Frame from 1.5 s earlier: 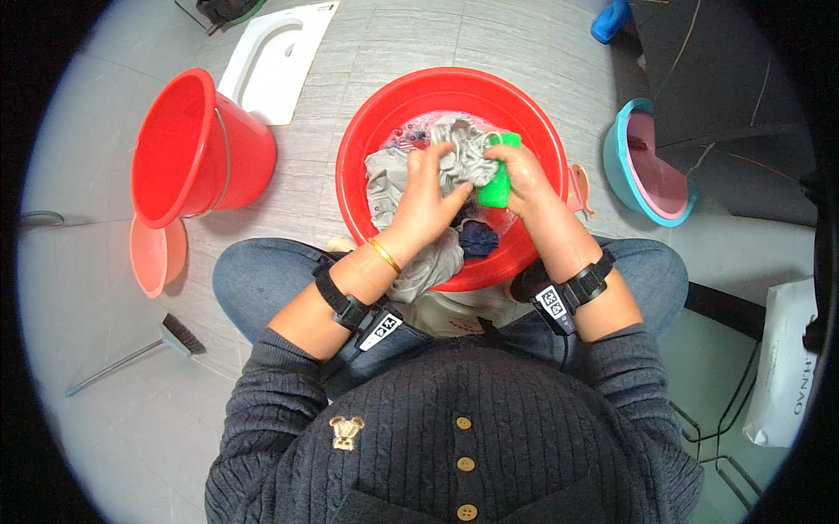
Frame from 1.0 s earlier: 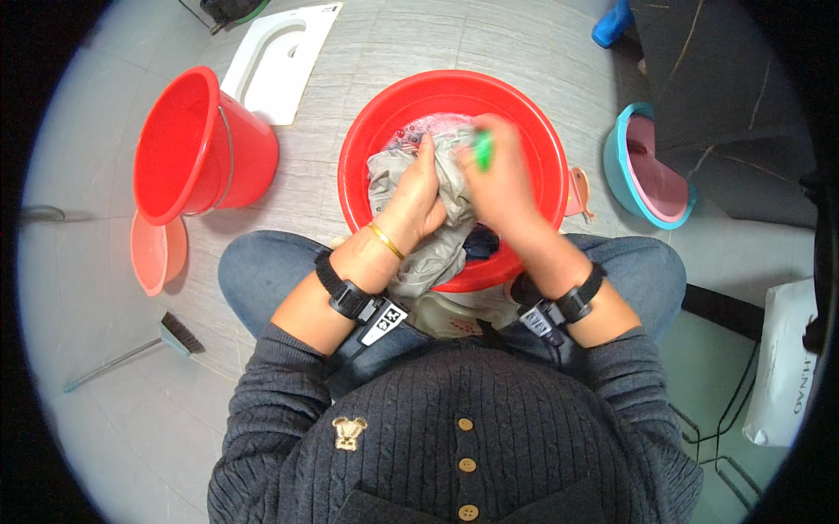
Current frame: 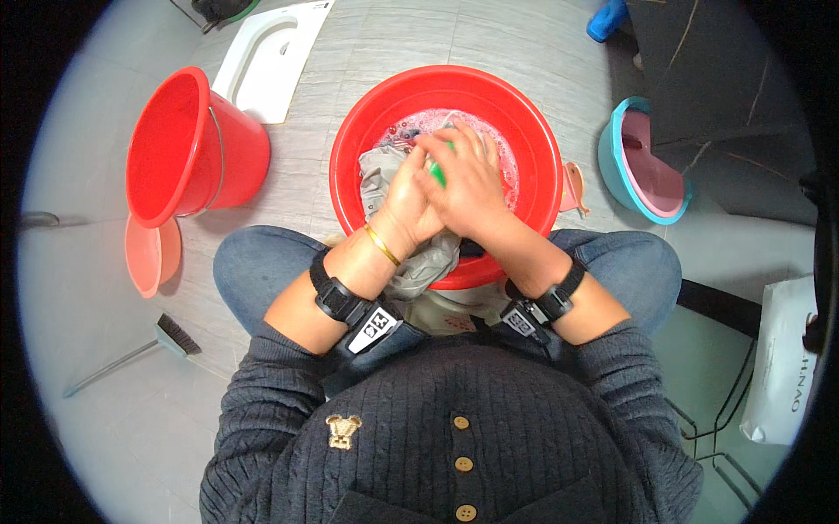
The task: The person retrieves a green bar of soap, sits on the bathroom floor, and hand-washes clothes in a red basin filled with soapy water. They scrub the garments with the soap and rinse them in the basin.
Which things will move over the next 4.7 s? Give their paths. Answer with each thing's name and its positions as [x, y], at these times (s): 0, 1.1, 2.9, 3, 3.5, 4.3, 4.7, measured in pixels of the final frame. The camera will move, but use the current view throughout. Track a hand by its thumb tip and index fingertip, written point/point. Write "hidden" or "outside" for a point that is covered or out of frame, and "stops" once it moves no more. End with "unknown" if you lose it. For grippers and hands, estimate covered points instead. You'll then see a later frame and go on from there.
green bar of soap: [438, 174] [509, 120] [455, 170] [475, 163] [522, 120] [466, 179] [492, 192]
light gray drawstring garment: [406, 203] [442, 183] [435, 217] [439, 203] [452, 172] [435, 176] [423, 166]
left hand: [422, 139]/[468, 141] [429, 145]/[455, 143] [386, 140]/[469, 161] [400, 130]/[458, 147] [439, 165]/[453, 170] [367, 123]/[448, 131] [361, 113]/[409, 117]
right hand: [430, 168]/[437, 139] [491, 123]/[495, 96] [438, 173]/[450, 149] [447, 164]/[459, 146] [495, 132]/[498, 106] [449, 176]/[458, 162] [465, 178]/[448, 139]

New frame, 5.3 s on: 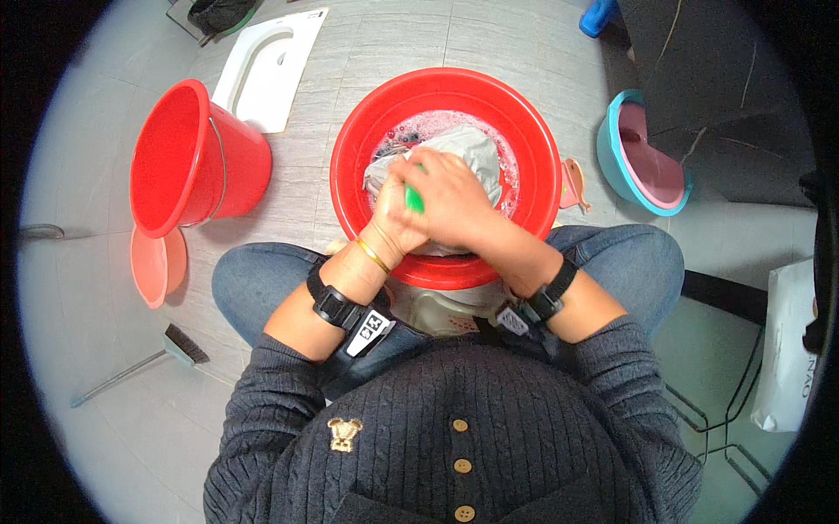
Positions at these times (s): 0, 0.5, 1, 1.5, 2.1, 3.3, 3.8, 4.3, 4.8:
green bar of soap: [414, 199] [436, 159] [478, 152] [473, 207] [482, 172] [448, 188] [423, 197] [474, 195] [435, 162]
light gray drawstring garment: [459, 160] [437, 209] [431, 184] [417, 159] [425, 172] [418, 167] [437, 166] [426, 162] [431, 194]
left hand: [403, 151]/[450, 147] [384, 155]/[449, 157] [374, 141]/[442, 141] [359, 125]/[409, 114] [411, 146]/[444, 138] [423, 162]/[450, 159] [387, 155]/[444, 155] [441, 177]/[432, 138] [410, 152]/[454, 148]
right hand: [402, 204]/[405, 166] [416, 165]/[427, 141] [451, 143]/[461, 136] [470, 166]/[460, 173] [491, 133]/[475, 125] [427, 194]/[427, 165] [411, 192]/[421, 166] [472, 128]/[438, 134] [416, 159]/[436, 137]

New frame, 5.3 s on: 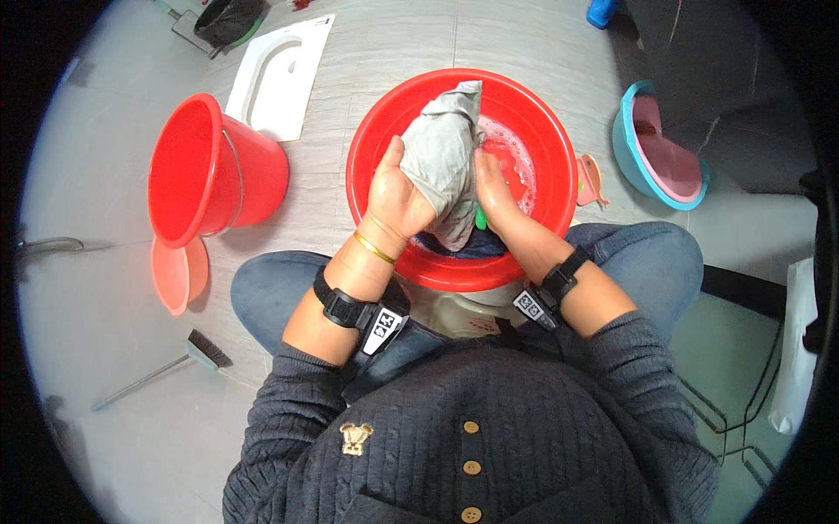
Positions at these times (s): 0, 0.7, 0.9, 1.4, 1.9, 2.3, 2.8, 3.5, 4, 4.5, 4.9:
green bar of soap: [481, 216] [530, 149] [469, 163] [447, 176] [413, 228] [452, 230] [474, 227] [413, 218] [403, 250] [476, 224] [398, 227]
light gray drawstring garment: [443, 160] [459, 174] [449, 201] [445, 204] [463, 201] [439, 203] [438, 208] [459, 200] [447, 209] [437, 206] [456, 201]
left hand: [396, 133]/[448, 120] [361, 142]/[418, 129] [402, 156]/[466, 153] [394, 174]/[455, 168] [413, 195]/[444, 193] [384, 213]/[400, 211] [379, 214]/[361, 211] [410, 205]/[423, 204] [388, 233]/[403, 232] [383, 232]/[400, 232] [391, 211]/[412, 214]
right hand: [468, 152]/[469, 152] [514, 117]/[497, 94] [455, 165]/[465, 139] [429, 178]/[446, 154] [396, 224]/[412, 196] [450, 238]/[457, 214] [481, 239]/[483, 227] [422, 228]/[407, 204] [420, 247]/[401, 235] [449, 243]/[431, 224] [398, 234]/[394, 205]

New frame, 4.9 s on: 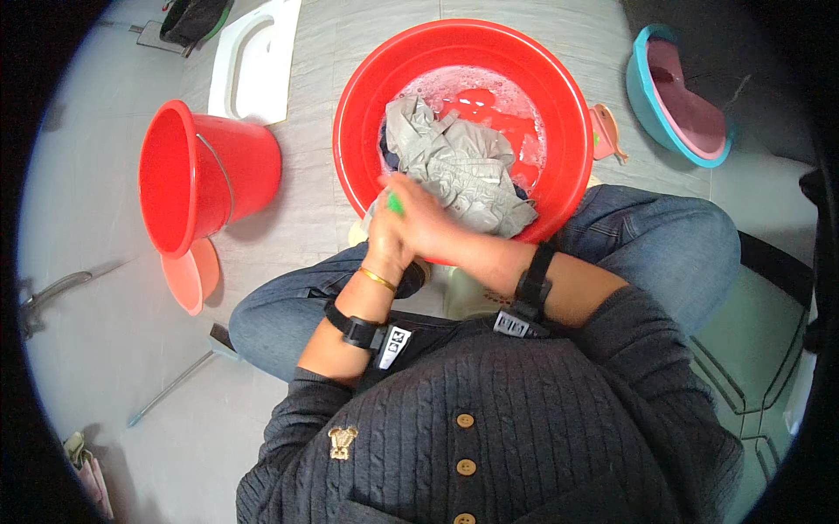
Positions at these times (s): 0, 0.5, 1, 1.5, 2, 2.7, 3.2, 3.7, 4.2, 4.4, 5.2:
green bar of soap: [395, 203] [428, 177] [448, 186] [468, 194] [424, 195] [504, 197] [576, 164] [455, 165] [466, 180] [500, 137] [447, 168]
light gray drawstring garment: [456, 168] [458, 168] [437, 173] [441, 185] [459, 168] [456, 178] [494, 152] [454, 180] [437, 173] [454, 163] [466, 157]
left hand: [385, 186]/[409, 187] [404, 190]/[435, 186] [414, 183]/[443, 187] [400, 166]/[440, 160] [418, 180]/[443, 178] [449, 179]/[439, 151] [450, 150]/[453, 130] [432, 170]/[466, 164] [407, 144]/[431, 137] [434, 162]/[438, 150] [409, 168]/[466, 158]
right hand: [395, 211]/[388, 180] [415, 175]/[425, 165] [436, 162]/[435, 160] [455, 140]/[448, 143] [411, 194]/[419, 172] [479, 171]/[464, 121] [557, 125]/[516, 80] [427, 180]/[428, 154] [441, 189]/[444, 153] [470, 158]/[457, 124] [419, 180]/[431, 153]

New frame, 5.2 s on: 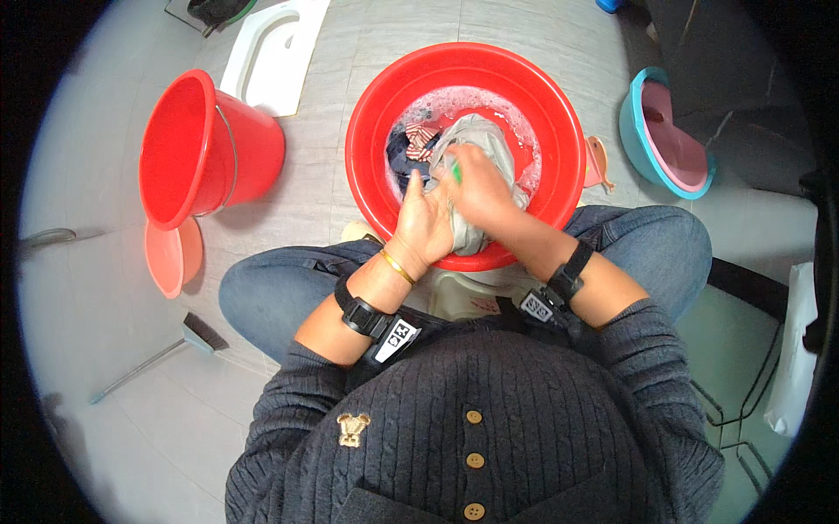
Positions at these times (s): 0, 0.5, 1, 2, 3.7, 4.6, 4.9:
green bar of soap: [456, 172] [430, 201] [471, 167] [500, 144] [473, 159] [509, 203] [528, 191]
light gray drawstring garment: [475, 164] [475, 170] [455, 186] [461, 176] [475, 199] [461, 171] [473, 159]
left hand: [421, 167]/[473, 166] [419, 175]/[456, 173] [434, 158]/[455, 158] [429, 144]/[455, 140] [442, 158]/[481, 157] [431, 129]/[450, 126] [480, 148]/[479, 158]
right hand: [430, 179]/[442, 157] [420, 192]/[431, 168] [451, 165]/[463, 153] [486, 139]/[489, 126] [441, 168]/[460, 135] [480, 155]/[468, 148] [502, 131]/[483, 121]

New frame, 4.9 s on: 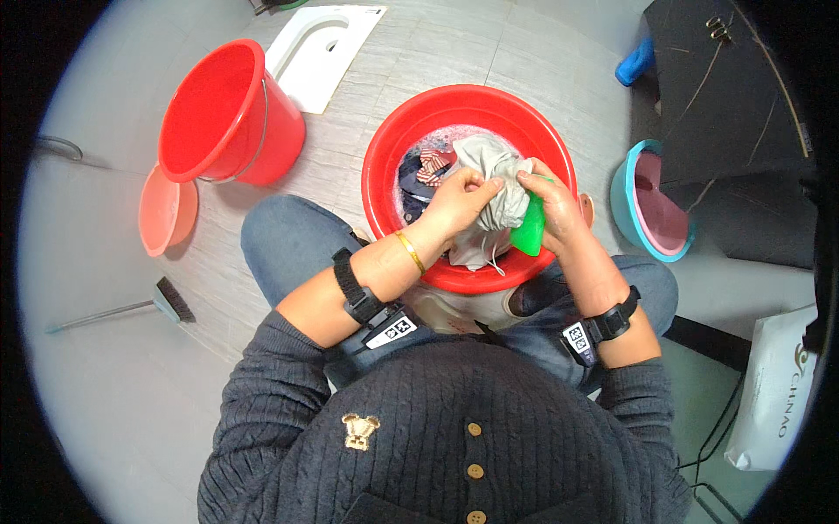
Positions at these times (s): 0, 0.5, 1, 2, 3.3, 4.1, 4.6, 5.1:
green bar of soap: [530, 225] [548, 186] [462, 193] [522, 195] [491, 176] [496, 174] [599, 225] [571, 217]
light gray drawstring garment: [488, 190] [488, 203] [497, 195] [487, 205] [483, 217] [490, 223] [497, 203] [494, 200]
left hand: [494, 183]/[490, 191] [460, 163]/[485, 168] [453, 167]/[477, 172] [499, 188]/[482, 138] [467, 169]/[504, 168] [483, 183]/[508, 187] [483, 202]/[488, 199] [462, 203]/[466, 200]
right hand: [519, 171]/[505, 159] [519, 176]/[525, 167] [461, 182]/[465, 171] [493, 188]/[496, 177] [469, 172]/[482, 155] [482, 170]/[497, 163] [591, 213]/[603, 204] [570, 216]/[576, 211]

